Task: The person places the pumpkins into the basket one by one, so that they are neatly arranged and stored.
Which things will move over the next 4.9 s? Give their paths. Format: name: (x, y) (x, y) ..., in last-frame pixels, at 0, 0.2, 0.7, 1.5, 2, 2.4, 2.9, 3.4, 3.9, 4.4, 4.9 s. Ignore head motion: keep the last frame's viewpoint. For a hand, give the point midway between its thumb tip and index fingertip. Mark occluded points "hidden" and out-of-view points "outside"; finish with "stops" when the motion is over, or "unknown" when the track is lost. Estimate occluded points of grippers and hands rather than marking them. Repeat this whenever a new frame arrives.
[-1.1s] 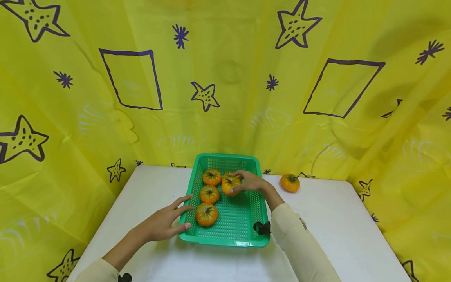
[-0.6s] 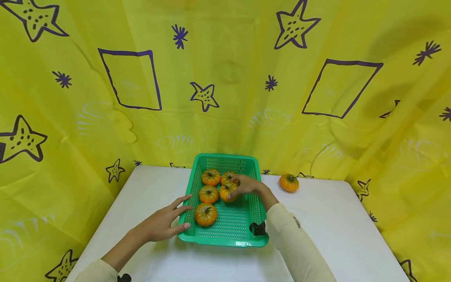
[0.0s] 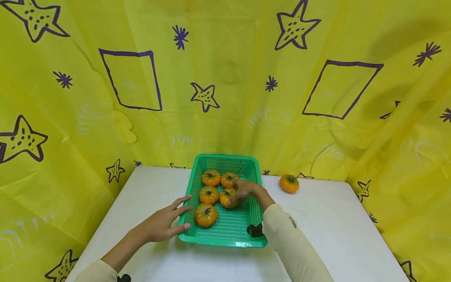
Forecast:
right hand: (232, 195) (233, 196) (232, 197) (234, 198) (235, 196) (236, 187) (246, 172) (279, 166) (293, 171) (293, 179) (292, 183)

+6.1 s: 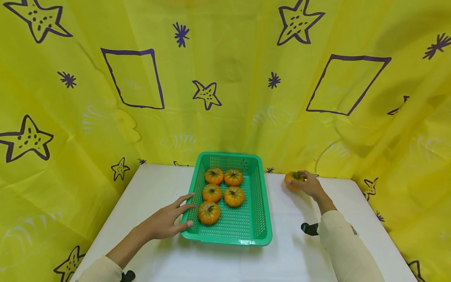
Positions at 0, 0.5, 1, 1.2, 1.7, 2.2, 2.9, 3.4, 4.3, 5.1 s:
small orange pumpkin: (295, 181) (292, 174) (286, 170) (284, 167) (278, 164) (271, 165) (258, 167) (251, 169) (243, 173) (238, 180)
right hand: (297, 178) (294, 172) (288, 166) (286, 164) (281, 162) (273, 162) (260, 164) (253, 166) (244, 170) (239, 178)

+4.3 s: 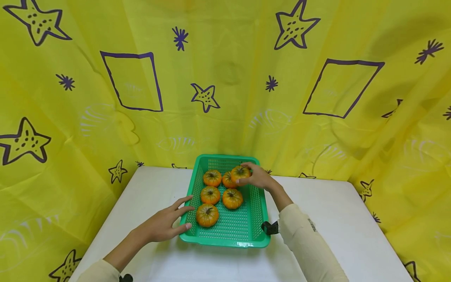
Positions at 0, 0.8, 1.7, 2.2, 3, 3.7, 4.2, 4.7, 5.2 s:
small orange pumpkin: (233, 199) (233, 199) (231, 202) (231, 204) (231, 205) (231, 206) (232, 210) stops
small orange pumpkin: (241, 175) (236, 182) (234, 187) (234, 186) (233, 189) (233, 186) (233, 190) stops
right hand: (242, 173) (237, 181) (234, 185) (235, 185) (234, 187) (235, 185) (234, 188) stops

